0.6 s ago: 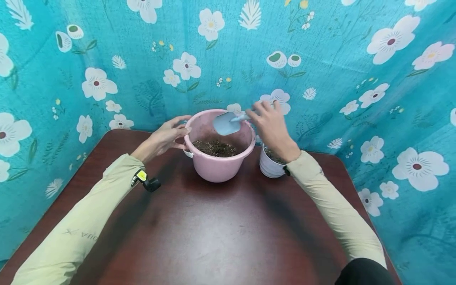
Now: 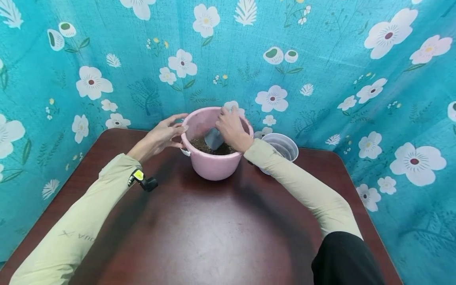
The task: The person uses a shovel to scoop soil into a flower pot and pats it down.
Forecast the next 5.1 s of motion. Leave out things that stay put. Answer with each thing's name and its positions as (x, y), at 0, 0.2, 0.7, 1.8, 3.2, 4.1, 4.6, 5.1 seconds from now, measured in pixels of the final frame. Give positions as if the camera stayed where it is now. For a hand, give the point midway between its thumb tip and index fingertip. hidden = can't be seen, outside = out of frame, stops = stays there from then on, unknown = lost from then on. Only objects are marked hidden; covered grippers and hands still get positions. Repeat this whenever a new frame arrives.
light blue garden shovel: (217, 135) (216, 136) (212, 144) (213, 145) (218, 135) (243, 124) (268, 119) (291, 120)
right hand: (226, 126) (226, 126) (222, 136) (217, 141) (231, 132) (257, 124) (283, 122) (307, 125)

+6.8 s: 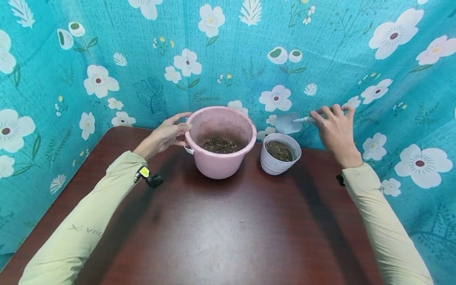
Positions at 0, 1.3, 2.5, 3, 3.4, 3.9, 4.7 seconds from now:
light blue garden shovel: (295, 122) (234, 134) (225, 147) (224, 148) (223, 148) (224, 146) (229, 129)
right hand: (317, 114) (242, 121) (231, 142) (231, 147) (229, 147) (231, 143) (244, 126)

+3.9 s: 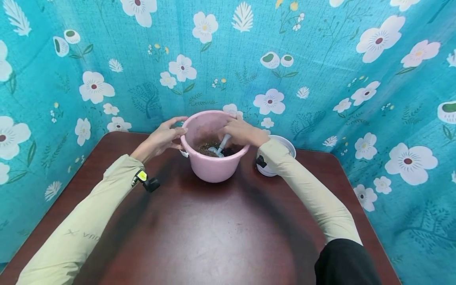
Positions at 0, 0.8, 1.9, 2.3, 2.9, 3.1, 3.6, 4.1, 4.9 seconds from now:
light blue garden shovel: (219, 149) (224, 132) (274, 126) (291, 135) (295, 142) (295, 142) (296, 142) (295, 138) (269, 115)
right hand: (227, 146) (239, 129) (290, 126) (307, 136) (312, 140) (311, 140) (312, 139) (312, 133) (288, 113)

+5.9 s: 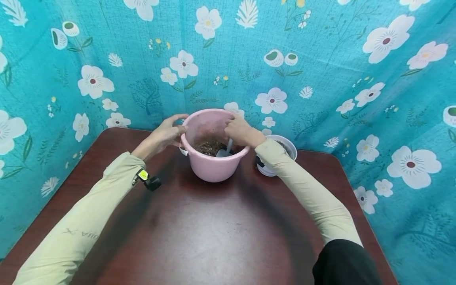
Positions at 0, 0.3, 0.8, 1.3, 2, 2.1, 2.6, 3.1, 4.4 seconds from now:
light blue garden shovel: (227, 150) (226, 151) (225, 151) (218, 149) (218, 135) (219, 133) (230, 128) (243, 119) (299, 130)
right hand: (234, 144) (232, 151) (230, 152) (224, 146) (230, 132) (231, 130) (243, 126) (259, 120) (314, 129)

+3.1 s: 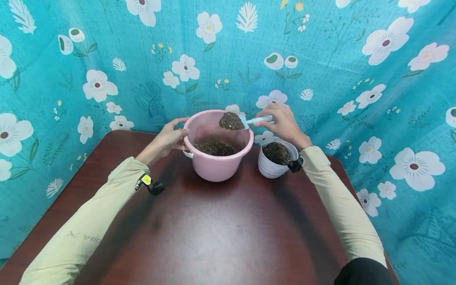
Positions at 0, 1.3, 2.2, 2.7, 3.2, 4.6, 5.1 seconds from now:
light blue garden shovel: (244, 121) (299, 132) (290, 118) (237, 129) (225, 146) (217, 148) (221, 140)
right hand: (259, 122) (314, 131) (307, 115) (252, 123) (237, 125) (226, 145) (232, 136)

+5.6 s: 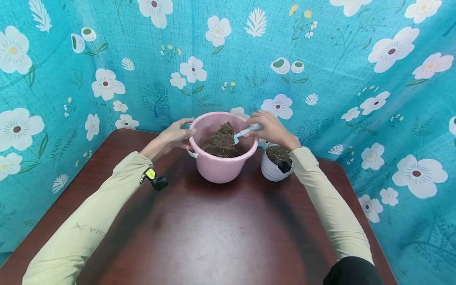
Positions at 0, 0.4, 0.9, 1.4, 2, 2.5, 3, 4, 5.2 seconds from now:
light blue garden shovel: (236, 137) (246, 131) (266, 124) (285, 130) (299, 143) (303, 144) (308, 135) (297, 158) (297, 157)
right hand: (248, 133) (259, 130) (281, 123) (301, 129) (316, 142) (318, 140) (326, 138) (313, 157) (314, 161)

